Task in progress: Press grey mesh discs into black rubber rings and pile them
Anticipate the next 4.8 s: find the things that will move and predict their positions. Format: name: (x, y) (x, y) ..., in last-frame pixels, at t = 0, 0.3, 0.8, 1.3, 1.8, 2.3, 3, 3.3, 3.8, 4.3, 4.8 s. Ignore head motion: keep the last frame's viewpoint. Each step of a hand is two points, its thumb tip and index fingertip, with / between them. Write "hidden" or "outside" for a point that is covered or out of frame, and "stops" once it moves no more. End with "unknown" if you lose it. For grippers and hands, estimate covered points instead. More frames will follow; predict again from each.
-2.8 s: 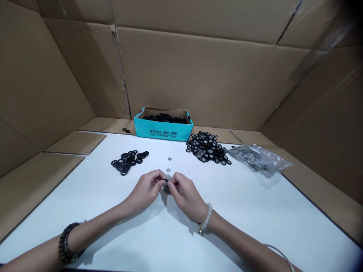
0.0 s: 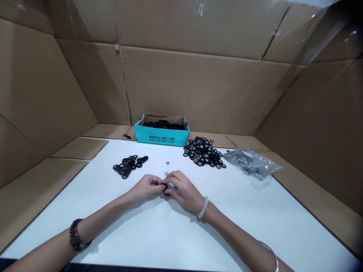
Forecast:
black rubber ring with mesh: (165, 186) (165, 187) (204, 163) hidden hidden hidden hidden hidden hidden hidden hidden
black rubber ring: hidden hidden hidden hidden (156, 165) (161, 171) (168, 181) (169, 183) stops
grey mesh disc: (167, 163) (167, 163) (167, 163) (167, 163) (180, 227) (175, 206) (168, 182) (169, 184) (169, 184) hidden hidden
left hand: (168, 188)/(165, 191) (170, 188)/(164, 193) (139, 168)/(138, 167) (138, 165)/(140, 167) (156, 165)/(154, 167) (160, 170)/(160, 173) (169, 182)/(165, 184) (169, 184)/(167, 184) (169, 185)/(168, 188) (166, 185)/(166, 188) (171, 185)/(169, 188)
right hand: (168, 189)/(162, 185) (163, 191)/(167, 188) (205, 164)/(203, 160) (170, 166)/(167, 166) (184, 245)/(180, 227) (183, 249)/(172, 249) (169, 182)/(172, 185) (170, 184)/(170, 184) (170, 185)/(170, 189) (170, 188)/(170, 193) (169, 188)/(173, 194)

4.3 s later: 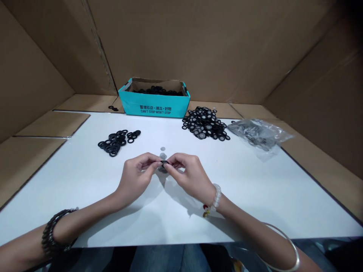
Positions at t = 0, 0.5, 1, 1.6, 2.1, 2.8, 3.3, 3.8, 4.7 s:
left hand: (160, 162)/(161, 165) (166, 162)/(164, 165) (162, 170)/(165, 174) (164, 165)/(164, 168) (165, 167)/(162, 168) (166, 166)/(168, 168) (166, 168)/(165, 169) (167, 168)/(166, 171) (132, 128)/(135, 129)
right hand: (165, 165)/(166, 171) (164, 166)/(170, 171) (166, 169)/(171, 177) (166, 165)/(171, 174) (165, 170)/(169, 181) (168, 170)/(160, 163) (164, 175)/(160, 164) (162, 171)/(165, 165) (168, 153)/(165, 153)

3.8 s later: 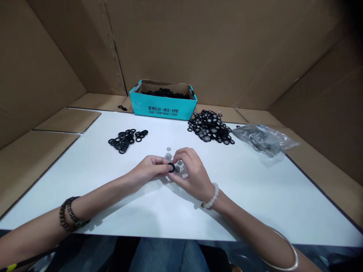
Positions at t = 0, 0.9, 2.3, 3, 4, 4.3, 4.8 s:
black rubber ring: hidden (134, 130) (168, 150) (168, 151) (169, 154) (171, 158) (172, 157)
left hand: (174, 167)/(172, 170) (142, 127)/(143, 129) (170, 153)/(166, 152) (168, 152)/(166, 153) (168, 156)/(166, 159) (169, 160)/(169, 163) (173, 159)/(169, 160)
right hand: (169, 169)/(172, 164) (174, 153)/(170, 153) (172, 149)/(172, 152) (169, 152)/(172, 154) (171, 156)/(172, 160) (172, 160)/(172, 165) (171, 158)/(174, 162)

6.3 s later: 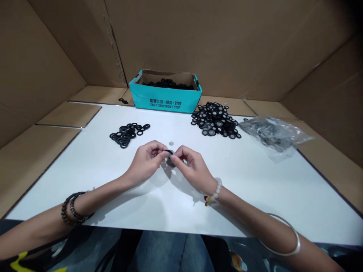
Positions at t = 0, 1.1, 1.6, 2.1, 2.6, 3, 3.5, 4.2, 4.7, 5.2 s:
black rubber ring: (168, 153) (171, 157) (170, 156) (171, 157) (174, 153) (174, 157) (174, 158) (173, 155) (172, 154) (171, 157)
left hand: (169, 152)/(167, 153) (177, 160)/(174, 160) (174, 158)/(171, 159) (176, 161)/(174, 162) (175, 156)/(172, 156) (168, 155)/(172, 158) (167, 157)/(170, 159) (171, 157)/(170, 159) (175, 157)/(171, 157) (175, 158)/(173, 160)
right hand: (172, 156)/(176, 163) (174, 155)/(176, 162) (175, 158)/(181, 167) (175, 159)/(179, 167) (178, 152)/(180, 160) (178, 161)/(177, 159) (176, 159)/(177, 162) (176, 156)/(176, 159) (173, 156)/(176, 159) (175, 161)/(168, 156)

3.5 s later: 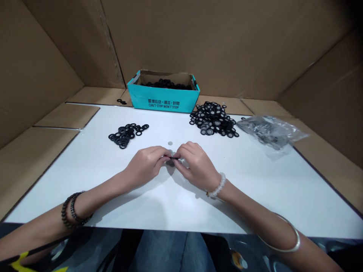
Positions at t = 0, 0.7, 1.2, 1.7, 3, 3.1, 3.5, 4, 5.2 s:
black rubber ring: (173, 158) (172, 155) (171, 154) (170, 157) (207, 128) (211, 130) hidden hidden hidden
black rubber ring: hidden hidden hidden hidden hidden hidden (121, 129) (165, 144) (168, 155)
left hand: (167, 157)/(170, 159) (170, 157)/(169, 158) (174, 157)/(170, 157) (174, 158)/(173, 160) (140, 133)/(137, 129) (134, 132)/(131, 133) (129, 129)/(126, 131) (162, 143)/(162, 145) (170, 154)/(165, 154)
right hand: (176, 159)/(176, 162) (175, 156)/(176, 159) (172, 155)/(175, 159) (174, 161)/(167, 156) (200, 131)/(200, 127) (204, 131)/(205, 127) (194, 135)/(197, 125) (170, 148)/(168, 151) (168, 152)/(169, 152)

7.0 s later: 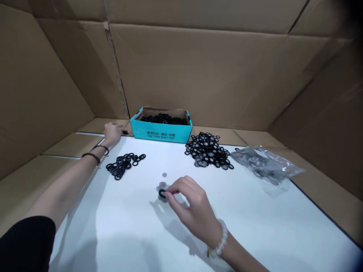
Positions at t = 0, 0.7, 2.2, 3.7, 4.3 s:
black rubber ring: (163, 193) (162, 184) (158, 178) (165, 187) (166, 189)
right hand: (168, 193)/(168, 199) (174, 183)/(172, 183) (168, 195)/(165, 195) (166, 187)/(168, 191) (164, 191)/(167, 194)

